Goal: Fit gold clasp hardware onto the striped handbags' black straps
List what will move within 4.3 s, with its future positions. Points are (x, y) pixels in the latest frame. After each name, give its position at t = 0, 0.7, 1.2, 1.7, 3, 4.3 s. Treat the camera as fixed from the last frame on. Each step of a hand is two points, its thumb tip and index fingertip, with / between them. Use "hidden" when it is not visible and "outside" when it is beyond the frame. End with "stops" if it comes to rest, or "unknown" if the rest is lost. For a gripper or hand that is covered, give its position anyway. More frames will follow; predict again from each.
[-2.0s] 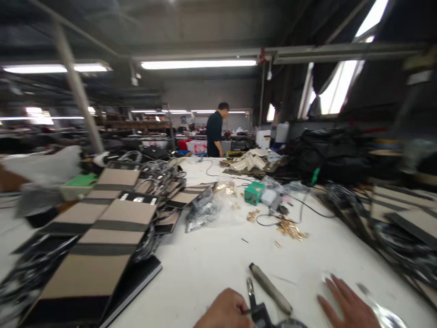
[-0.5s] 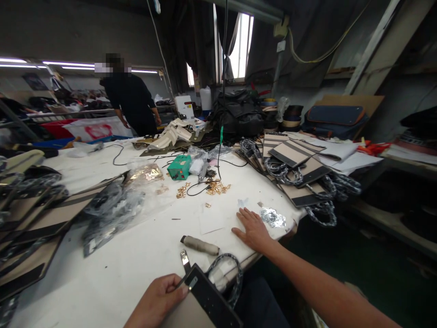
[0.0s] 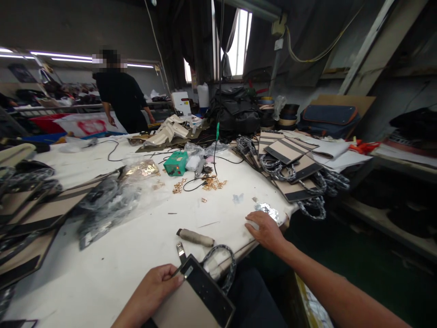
striped beige and black handbag panel: (191, 302) outside outside outside outside outside
tape-wrapped hand tool: (196, 237) (196, 237) (196, 237) (196, 237) (198, 249) (175, 274)
left hand: (185, 276)/(178, 287) (183, 280)/(176, 287) (183, 284)/(178, 288) stops
right hand: (248, 223)/(246, 219) (258, 210)/(257, 208) (258, 211)/(260, 210) (257, 208)/(259, 208) (194, 229)/(200, 239) (166, 278)/(177, 283)

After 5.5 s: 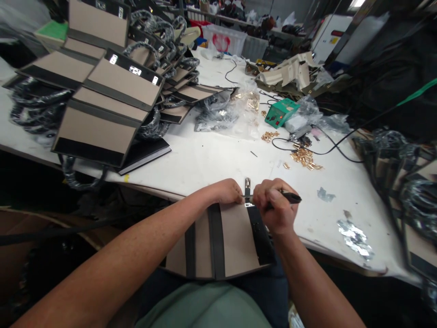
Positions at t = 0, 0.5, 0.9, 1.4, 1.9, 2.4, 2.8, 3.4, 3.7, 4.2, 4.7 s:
striped beige and black handbag panel: (217, 241) (218, 242) (218, 240) (216, 243) (220, 262) (211, 250) (201, 246) (201, 225) (204, 229) (205, 231) (209, 227)
tape-wrapped hand tool: (277, 197) (275, 196) (274, 189) (273, 182) stops
left hand: (244, 204)/(236, 204) (244, 203)/(237, 203) (244, 203)/(239, 204) (247, 206)/(242, 208) (205, 243)/(203, 221) (119, 258)/(134, 233) (117, 225)/(125, 217) (203, 247)/(204, 221) (232, 266)/(240, 236) (233, 264)/(244, 230) (235, 263)/(246, 227)
right hand: (261, 192)/(262, 204) (269, 188)/(271, 201) unknown

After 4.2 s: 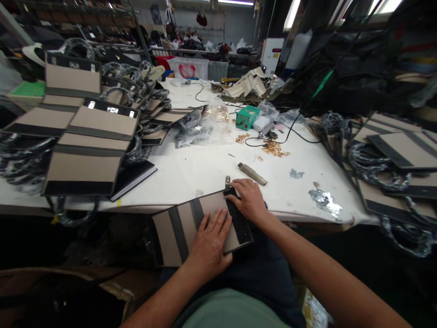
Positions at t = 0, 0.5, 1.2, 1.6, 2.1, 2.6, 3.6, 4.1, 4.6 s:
striped beige and black handbag panel: (199, 228) (202, 224) (200, 215) (200, 223) stops
small silver backing plate: hidden hidden hidden hidden (298, 188) (261, 198) (233, 214) stops
left hand: (230, 251)/(233, 218) (231, 248)/(234, 215) (226, 238)/(237, 213) (231, 246)/(235, 216) (230, 249)/(235, 216) (232, 249)/(233, 216) (231, 253)/(237, 218) stops
right hand: (230, 195)/(229, 184) (239, 208)/(234, 199) (269, 193)/(267, 187) (314, 191)/(312, 189) (302, 189)/(302, 190) (264, 198)/(264, 199) (237, 212)/(232, 211) (239, 212)/(237, 212) (243, 173)/(245, 164)

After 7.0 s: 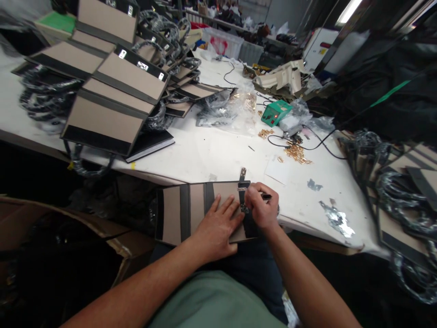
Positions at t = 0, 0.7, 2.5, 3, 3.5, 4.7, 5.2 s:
striped beige and black handbag panel: (207, 212) (205, 211) (218, 220) hidden outside (274, 231) (276, 229)
tape-wrapped hand tool: (259, 196) (241, 208) (277, 256) hidden hidden (290, 196) (273, 199)
right hand: (251, 188)/(254, 203) (229, 201)/(235, 213) (257, 248)/(255, 237) unknown

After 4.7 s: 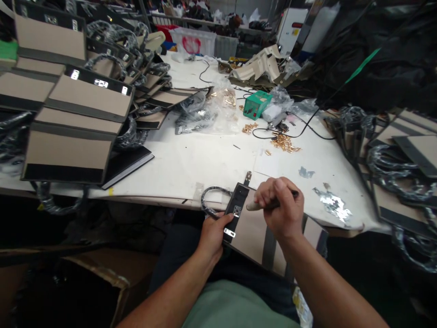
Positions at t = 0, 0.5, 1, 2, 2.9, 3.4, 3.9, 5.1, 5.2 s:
striped beige and black handbag panel: (268, 235) (269, 232) (268, 238) (268, 232) outside outside (266, 274) (192, 212) (199, 202)
tape-wrapped hand tool: (272, 200) (259, 203) (245, 197) (248, 202) hidden (420, 250) (353, 190) (269, 193) (263, 184)
left hand: (235, 216)/(235, 217) (236, 214)/(235, 216) (235, 216)/(235, 216) (234, 216)/(234, 217) (239, 257)/(223, 219) (224, 256)/(205, 198) (221, 197)/(207, 171) (231, 187)/(237, 185) (235, 182)/(238, 179)
right hand: (276, 179)/(274, 199) (264, 188)/(264, 204) (230, 182)/(238, 199) (238, 194)/(244, 208) unknown

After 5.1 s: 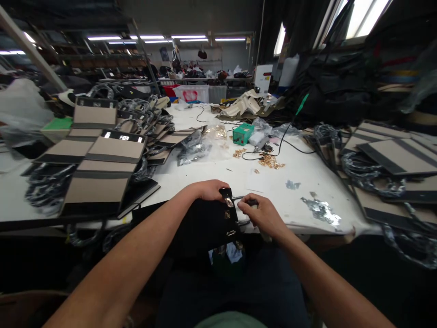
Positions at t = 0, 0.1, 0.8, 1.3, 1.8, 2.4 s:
striped beige and black handbag panel: (191, 226) (198, 219) (190, 217) (186, 218) (187, 216) (187, 215)
tape-wrapped hand tool: (251, 202) (248, 197) (246, 205) (238, 200) stops
left hand: (224, 203)/(228, 200) (228, 199)/(231, 196) (232, 211)/(228, 195) (237, 217)/(228, 193) (237, 216)/(232, 198) (236, 212)/(231, 197)
right hand: (239, 203)/(241, 208) (240, 200)/(240, 200) (245, 209)/(237, 197) (240, 202)/(233, 197) stops

